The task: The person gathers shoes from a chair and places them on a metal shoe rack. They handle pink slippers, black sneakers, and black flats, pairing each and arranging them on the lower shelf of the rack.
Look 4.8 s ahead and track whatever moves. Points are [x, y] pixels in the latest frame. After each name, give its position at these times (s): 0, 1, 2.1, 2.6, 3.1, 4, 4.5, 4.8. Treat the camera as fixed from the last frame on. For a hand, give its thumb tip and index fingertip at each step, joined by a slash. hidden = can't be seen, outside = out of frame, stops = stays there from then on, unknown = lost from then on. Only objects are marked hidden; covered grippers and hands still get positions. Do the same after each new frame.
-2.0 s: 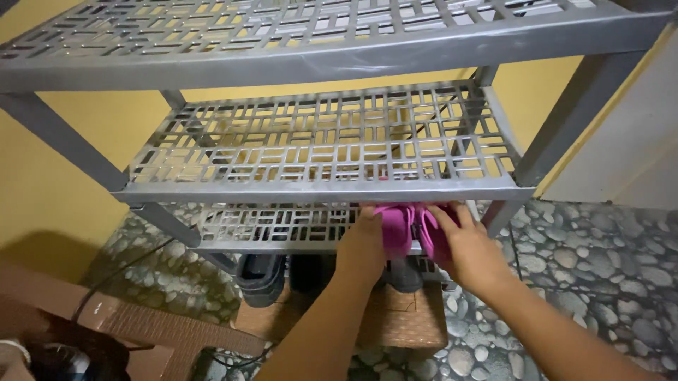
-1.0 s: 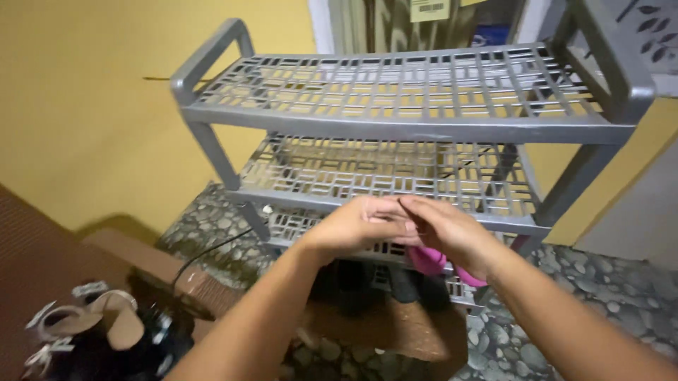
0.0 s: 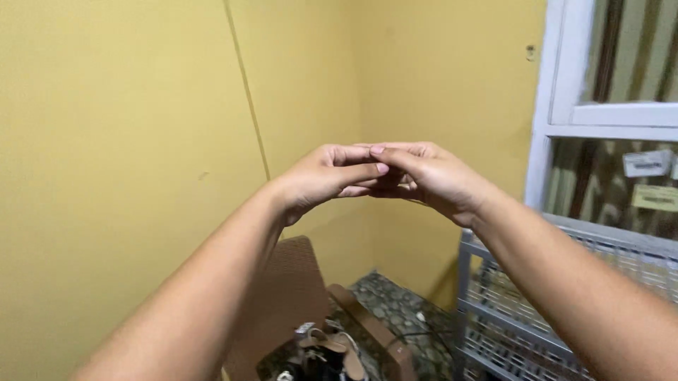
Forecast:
black shoe with white laces: hidden hidden [269, 334] [269, 334] [269, 334] [279, 355] stops
left hand: [382, 171]/[392, 164] [216, 158]/[229, 151] [250, 252]/[256, 244] [276, 312]/[281, 305] [304, 340]/[303, 335] [277, 380]/[277, 365] outside/[273, 373] outside/[269, 364]
right hand: [381, 155]/[362, 154] [211, 142]/[198, 146] [249, 239]/[241, 237] [268, 303]/[263, 297] [294, 335]/[292, 327] [285, 380]/[284, 363] outside/[286, 379] outside/[283, 366]

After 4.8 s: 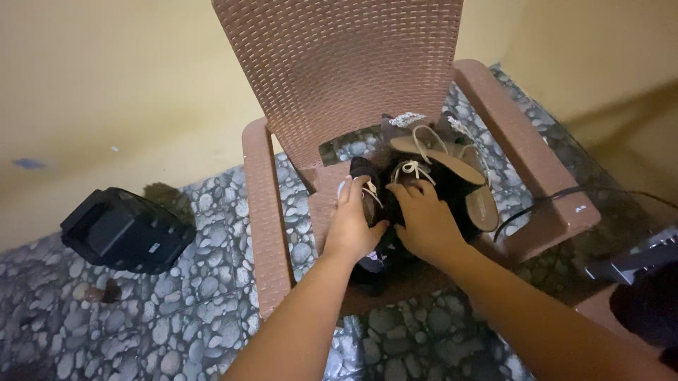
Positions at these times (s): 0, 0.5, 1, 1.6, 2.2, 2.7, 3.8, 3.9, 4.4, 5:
black shoe with white laces: [409, 188] [400, 187] [400, 192] outside hidden hidden hidden hidden hidden hidden
left hand: [385, 221]/[369, 180] [384, 221]/[387, 193] [381, 173]/[379, 179] [373, 24]/[378, 54] unknown
right hand: [400, 225]/[391, 188] [397, 206]/[392, 187] [391, 194]/[395, 172] [375, 118]/[383, 47] unknown

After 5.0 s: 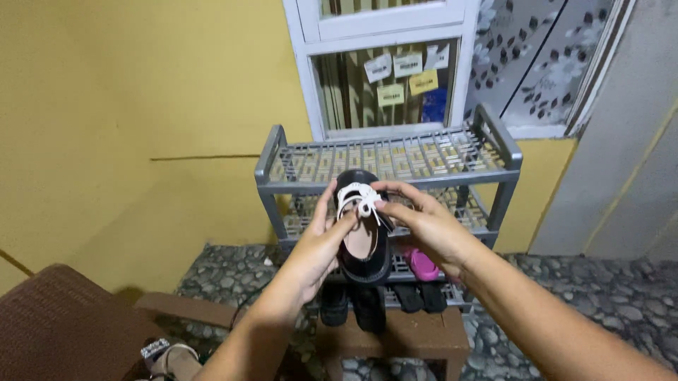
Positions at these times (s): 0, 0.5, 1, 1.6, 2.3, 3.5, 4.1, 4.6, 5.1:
black shoe with white laces: [362, 226] [371, 306] [375, 305] [381, 301] [385, 281] [371, 274] stops
left hand: [355, 210]/[329, 187] [368, 279]/[355, 269] [380, 287]/[367, 274] [379, 298]/[370, 275] [381, 276]/[373, 263] [363, 272]/[362, 273] [372, 276]/[367, 260] [373, 277]/[370, 262] [354, 248]/[362, 255]
right hand: [374, 206]/[371, 185] [381, 282]/[379, 275] [384, 291]/[383, 283] [390, 300]/[387, 283] [385, 294]/[394, 267] [368, 276]/[377, 264] [375, 278]/[376, 265] [373, 277]/[378, 261] [369, 251]/[363, 249]

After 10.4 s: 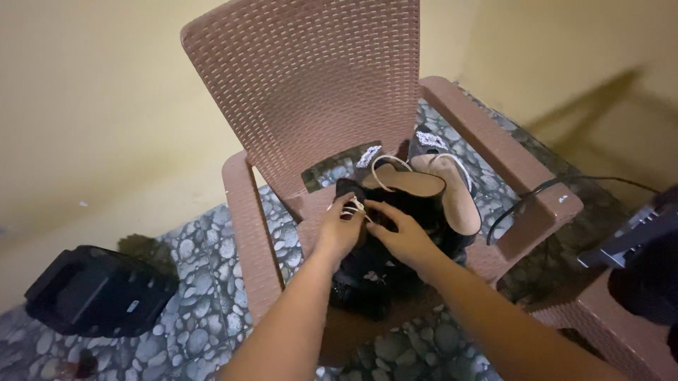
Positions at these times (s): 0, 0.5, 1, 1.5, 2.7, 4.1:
black shoe with white laces: [352, 214] [358, 211] [434, 186] outside hidden hidden
left hand: [362, 214]/[355, 196] [369, 214]/[357, 207] [430, 197]/[417, 177] [656, 216]/[665, 170] unknown
right hand: [363, 223]/[363, 204] [372, 227]/[362, 206] [420, 222]/[433, 176] [614, 224]/[659, 156] unknown

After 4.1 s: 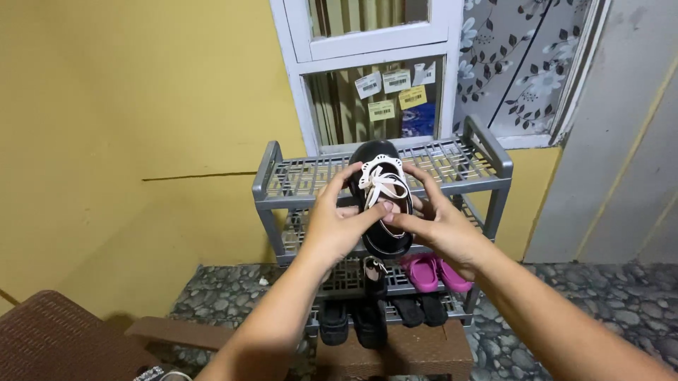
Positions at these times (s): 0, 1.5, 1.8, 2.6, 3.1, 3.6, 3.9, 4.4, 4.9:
black shoe with white laces: [382, 199] [410, 291] [407, 287] [399, 284] [399, 285] [393, 285] stops
left hand: [390, 208]/[362, 164] [409, 291]/[397, 273] [402, 289]/[393, 269] [391, 282]/[381, 268] [376, 290]/[374, 277] [371, 296]/[374, 288] [373, 283]/[378, 261] [393, 300]/[389, 271] [394, 293]/[389, 267]
right hand: [386, 221]/[402, 165] [417, 298]/[418, 272] [415, 287]/[412, 274] [410, 281]/[409, 269] [408, 278]/[407, 269] [400, 276]/[402, 268] [396, 274]/[404, 265] [400, 284]/[405, 278] [395, 277]/[401, 270]

